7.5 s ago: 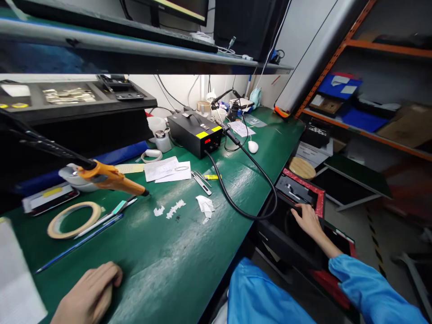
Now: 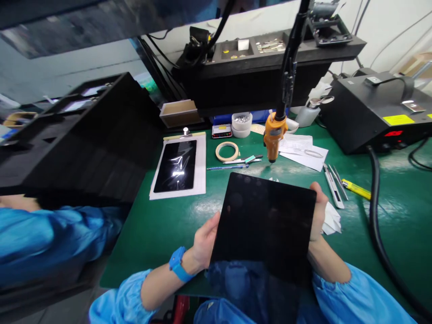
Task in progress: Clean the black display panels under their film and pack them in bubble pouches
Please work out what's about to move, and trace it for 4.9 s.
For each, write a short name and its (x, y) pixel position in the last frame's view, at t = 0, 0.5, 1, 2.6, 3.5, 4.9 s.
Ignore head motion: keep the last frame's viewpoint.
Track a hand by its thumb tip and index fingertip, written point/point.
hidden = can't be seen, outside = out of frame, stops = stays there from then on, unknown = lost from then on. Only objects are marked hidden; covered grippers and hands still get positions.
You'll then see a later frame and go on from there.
black display panel: (262, 245) (217, 193) (211, 193) (218, 195) (247, 225) (245, 221)
clear protective film: (262, 245) (217, 193) (211, 193) (213, 198) (237, 231) (242, 231)
left hand: (222, 211)/(241, 222) (193, 184)/(209, 179) (190, 181)/(201, 169) (206, 187)/(209, 190) (228, 242)/(229, 231) (241, 225)/(239, 212)
right hand: (312, 177)/(290, 199) (242, 209)/(250, 220) (205, 240)/(215, 250) (220, 240)/(228, 260) (279, 192)/(277, 195) (237, 218)/(235, 221)

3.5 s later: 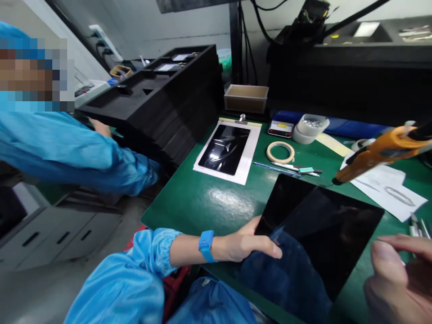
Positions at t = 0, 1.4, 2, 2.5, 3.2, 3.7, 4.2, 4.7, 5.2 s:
black display panel: (307, 248) (298, 241) (296, 239) (298, 252) (305, 308) (297, 315) (293, 322) outside (298, 322)
clear protective film: (290, 248) (294, 250) (294, 251) (300, 267) (289, 318) (281, 321) outside outside outside
white wiping cloth: (399, 283) (399, 283) (399, 283) (399, 283) (402, 290) (340, 254) (321, 233) (354, 241) (346, 280)
left hand: (280, 254)/(277, 241) (297, 243)/(288, 226) (280, 231)/(273, 229) (281, 235)/(277, 232) (287, 275)/(281, 261) (285, 283)/(294, 273) (285, 288)/(299, 278) (286, 295)/(292, 285) (284, 288)/(295, 279)
right hand: (367, 232)/(368, 235) (293, 233)/(288, 235) (289, 232)/(287, 236) (349, 241)/(343, 241) outside/(417, 293) (367, 287)/(339, 252) (353, 273)/(323, 240) (383, 275)/(355, 246) outside/(354, 289)

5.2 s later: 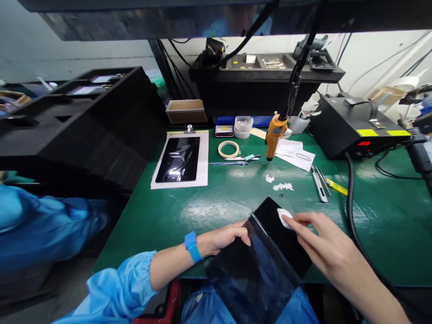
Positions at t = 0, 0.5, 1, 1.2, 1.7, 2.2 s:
white wiping cloth: (285, 218) (275, 198) (283, 215) (280, 218) (280, 220) (301, 211)
left hand: (249, 244)/(257, 235) (250, 246)/(255, 237) (249, 247)/(261, 240) (249, 248)/(261, 244) (246, 248)/(248, 243) (245, 247)/(247, 241)
right hand: (299, 231)/(281, 217) (286, 204)/(269, 196) (277, 203)/(279, 210) (270, 202)/(272, 208) (267, 206)/(272, 214) (292, 199)/(296, 206)

